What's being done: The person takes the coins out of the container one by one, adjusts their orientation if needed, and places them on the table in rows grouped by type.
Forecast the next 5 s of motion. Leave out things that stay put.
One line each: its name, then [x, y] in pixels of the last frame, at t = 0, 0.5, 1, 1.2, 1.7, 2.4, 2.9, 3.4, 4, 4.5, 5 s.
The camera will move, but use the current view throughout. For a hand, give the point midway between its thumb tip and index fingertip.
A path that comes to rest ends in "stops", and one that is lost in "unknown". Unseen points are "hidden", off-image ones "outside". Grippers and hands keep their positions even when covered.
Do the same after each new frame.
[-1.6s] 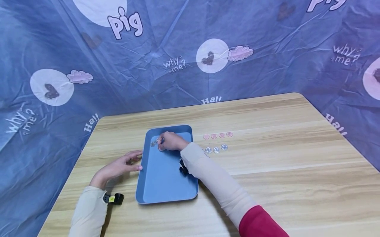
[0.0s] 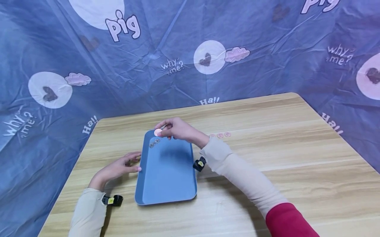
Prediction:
copper coin: [158, 132] [181, 121] [208, 117] [215, 115] [227, 119] [234, 126] [235, 131] stops
right hand: [158, 133] [184, 122] [212, 118] [220, 117] [232, 120] [239, 127] [240, 132] [240, 133] [240, 133] [240, 125] [225, 109]

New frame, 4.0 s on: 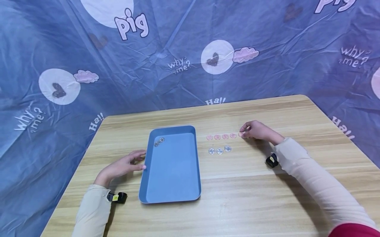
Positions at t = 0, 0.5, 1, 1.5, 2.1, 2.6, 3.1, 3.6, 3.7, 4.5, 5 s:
right hand: [246, 135] [246, 127] [232, 110] [202, 99] [168, 99] [162, 114] [163, 127] [162, 133] [162, 135] [163, 140] [163, 142]

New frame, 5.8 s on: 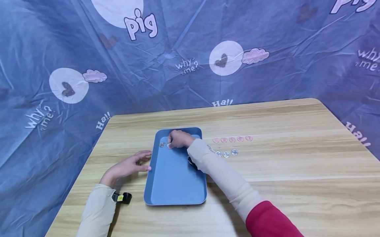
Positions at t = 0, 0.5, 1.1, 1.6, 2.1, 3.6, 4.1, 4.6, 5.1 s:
silver coin: [169, 145] [169, 146] [167, 146] [163, 141] [167, 134] [234, 140] [244, 146] [244, 152] [244, 152]
right hand: [171, 147] [172, 148] [170, 147] [165, 141] [169, 134] [238, 141] [248, 148] [249, 152] [248, 154]

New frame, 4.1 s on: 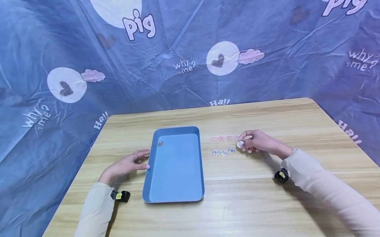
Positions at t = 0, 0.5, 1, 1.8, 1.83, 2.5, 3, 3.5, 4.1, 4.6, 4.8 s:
right hand: [245, 146] [245, 151] [244, 152] [248, 138] [247, 137] [216, 124] [183, 118] [168, 125] [163, 135] [163, 141] [162, 143]

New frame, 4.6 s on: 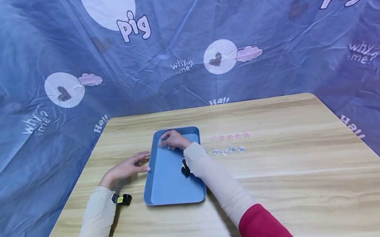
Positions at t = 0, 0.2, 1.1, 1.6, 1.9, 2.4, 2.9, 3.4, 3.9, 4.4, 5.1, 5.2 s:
silver coin: [161, 145] [161, 145] [161, 146] [162, 148] [162, 148] [163, 148] [160, 143] [156, 141] [157, 138] [165, 136] [191, 134] [195, 133]
right hand: [162, 142] [162, 144] [162, 147] [164, 149] [165, 149] [165, 148] [161, 143] [157, 141] [158, 138] [166, 136] [193, 135] [198, 134]

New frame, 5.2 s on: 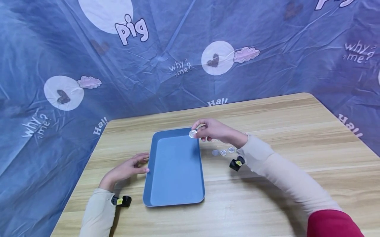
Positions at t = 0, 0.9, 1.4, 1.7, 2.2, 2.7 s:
silver coin: [193, 134] [233, 136] [243, 141] [246, 143] [247, 146] hidden
right hand: [196, 135] [238, 137] [248, 143] [251, 144] [253, 148] unknown

